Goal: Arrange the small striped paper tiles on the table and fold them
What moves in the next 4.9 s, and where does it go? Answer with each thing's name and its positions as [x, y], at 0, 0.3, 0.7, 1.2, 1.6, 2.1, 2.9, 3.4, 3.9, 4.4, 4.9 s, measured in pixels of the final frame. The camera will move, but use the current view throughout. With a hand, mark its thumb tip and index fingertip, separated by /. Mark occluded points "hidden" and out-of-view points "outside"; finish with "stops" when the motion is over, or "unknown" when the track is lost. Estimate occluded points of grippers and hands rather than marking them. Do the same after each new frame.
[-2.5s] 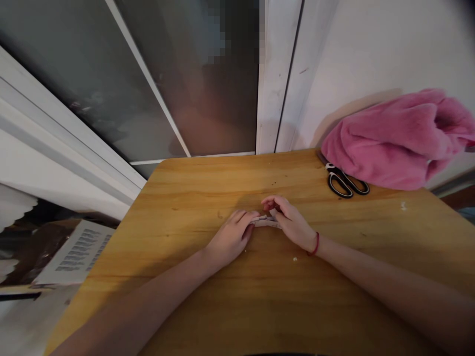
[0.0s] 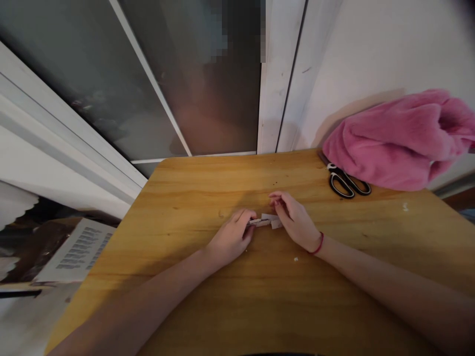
stack of small striped paper tiles: [260, 222] [260, 221] [252, 215] [253, 216] [253, 216] [255, 216] [255, 221] stops
left hand: [251, 226]/[257, 222] [251, 227]/[259, 220] [243, 219]/[251, 215] [244, 219]/[251, 215] [244, 218]/[250, 214] [246, 220]/[252, 216] [253, 225]/[258, 218] [253, 226]/[258, 217] [253, 227]/[255, 207] [252, 227]/[259, 214] [250, 224]/[257, 216]
right hand: [276, 203]/[270, 198] [273, 210]/[263, 202] [270, 224]/[264, 205] [272, 229]/[260, 209] [269, 222]/[268, 223] [269, 202]/[271, 199] [262, 215]/[263, 217] [261, 215]/[263, 218] [262, 214]/[263, 216] [269, 209]/[264, 209] [270, 224]/[255, 213]

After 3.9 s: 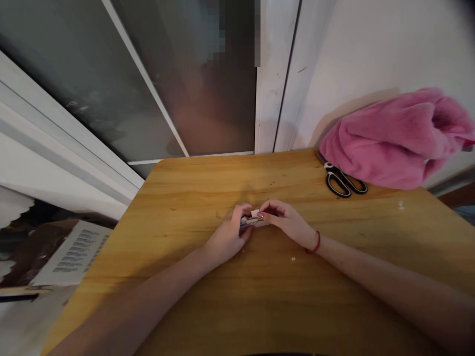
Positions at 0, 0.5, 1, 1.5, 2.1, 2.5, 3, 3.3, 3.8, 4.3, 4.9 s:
left hand: [250, 227]/[252, 207] [249, 227]/[256, 214] [248, 225]/[254, 216] [248, 224]/[254, 217] [246, 233]/[257, 216] [248, 230]/[255, 212] [244, 233]/[254, 207] [246, 229]/[255, 206] [249, 219]/[260, 206] [249, 221]/[255, 208] [248, 222]/[253, 206]
right hand: [259, 214]/[260, 216] [266, 209]/[262, 209] [267, 224]/[252, 214] [264, 224]/[252, 213] [253, 229]/[251, 221] [249, 225]/[249, 220] [245, 227]/[243, 219] [248, 222]/[245, 220] [256, 213]/[253, 218] [254, 226]/[249, 218] [256, 222]/[247, 213]

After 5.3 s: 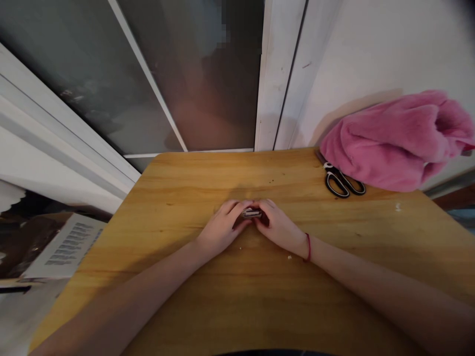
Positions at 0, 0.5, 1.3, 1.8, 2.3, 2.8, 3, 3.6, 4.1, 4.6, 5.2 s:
left hand: [248, 221]/[253, 204] [246, 218]/[251, 209] [249, 226]/[249, 200] [247, 225]/[248, 200] [248, 224]/[249, 199] [246, 225]/[251, 200] [244, 226]/[250, 202] [250, 222]/[249, 200] [249, 222]/[248, 199] [249, 223]/[248, 200] [242, 230]/[245, 200]
right hand: [257, 218]/[248, 208] [257, 216]/[250, 210] [257, 216]/[246, 207] [255, 219]/[244, 210] [254, 220]/[241, 207] [243, 224]/[241, 207] [241, 225]/[241, 208] [251, 210]/[245, 211] [254, 210]/[248, 207] [256, 212]/[246, 204] [247, 231]/[240, 200]

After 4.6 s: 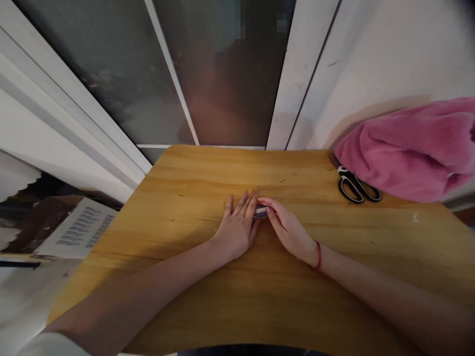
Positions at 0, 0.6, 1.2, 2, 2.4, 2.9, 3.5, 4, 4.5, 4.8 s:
left hand: [260, 220]/[260, 197] [252, 226]/[257, 197] [254, 225]/[256, 196] [259, 222]/[258, 194] stops
right hand: [269, 210]/[258, 201] [258, 227]/[253, 196] [257, 227]/[256, 193] [268, 216]/[255, 210] [272, 212]/[259, 207] [274, 210]/[264, 207] [273, 214]/[266, 212] [269, 213]/[263, 191] [269, 210]/[261, 190] [274, 204]/[266, 186]

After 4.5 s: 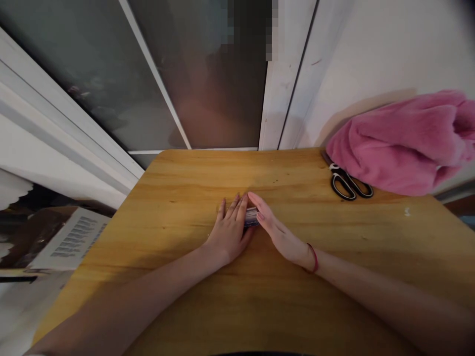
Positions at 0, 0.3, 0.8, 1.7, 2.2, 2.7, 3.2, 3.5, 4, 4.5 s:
stack of small striped paper tiles: [252, 217] [253, 216] [251, 215] [250, 216] [255, 212] [260, 211] [262, 209] [257, 210] [253, 217] [251, 217]
left hand: [253, 225]/[250, 198] [254, 225]/[251, 198] [250, 221]/[254, 209] [252, 220]/[252, 215] [248, 220]/[259, 203] [257, 228]/[263, 203] [255, 228]/[262, 202] [249, 215]/[241, 213] [253, 223]/[248, 220] [261, 223]/[268, 206]
right hand: [260, 213]/[252, 192] [265, 206]/[257, 188] [266, 206]/[255, 195] [260, 219]/[251, 210] [262, 216]/[254, 211] [263, 215]/[256, 208] [262, 214]/[257, 205] [262, 214]/[256, 206] [259, 222]/[251, 218] [255, 221]/[253, 214]

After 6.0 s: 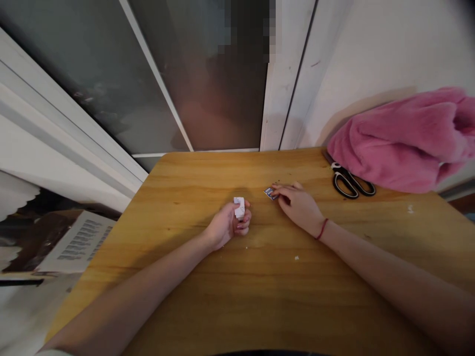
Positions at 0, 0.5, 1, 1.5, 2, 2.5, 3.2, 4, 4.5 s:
stack of small striped paper tiles: [239, 207] [244, 209] [248, 216] [248, 213] [248, 214] [247, 215] [247, 213] [238, 212] [237, 212]
small blue-striped paper tile: hidden hidden hidden [267, 204] [259, 195] stops
small blue-striped paper tile: hidden hidden hidden hidden hidden hidden [260, 214] [263, 201] [283, 189]
left hand: [244, 205]/[249, 206] [251, 206]/[258, 205] [264, 220]/[263, 218] [258, 214]/[262, 211] [260, 215]/[262, 215] [262, 217]/[258, 217] [261, 219]/[254, 210] [251, 206]/[252, 206] [247, 206]/[249, 205]
right hand: [281, 197]/[270, 196] [276, 201]/[268, 191] [264, 214]/[265, 218] [272, 198]/[271, 200] [270, 199]/[261, 197] [263, 214]/[264, 218] [265, 209]/[262, 214] [273, 197]/[271, 196] [289, 191]/[284, 190]

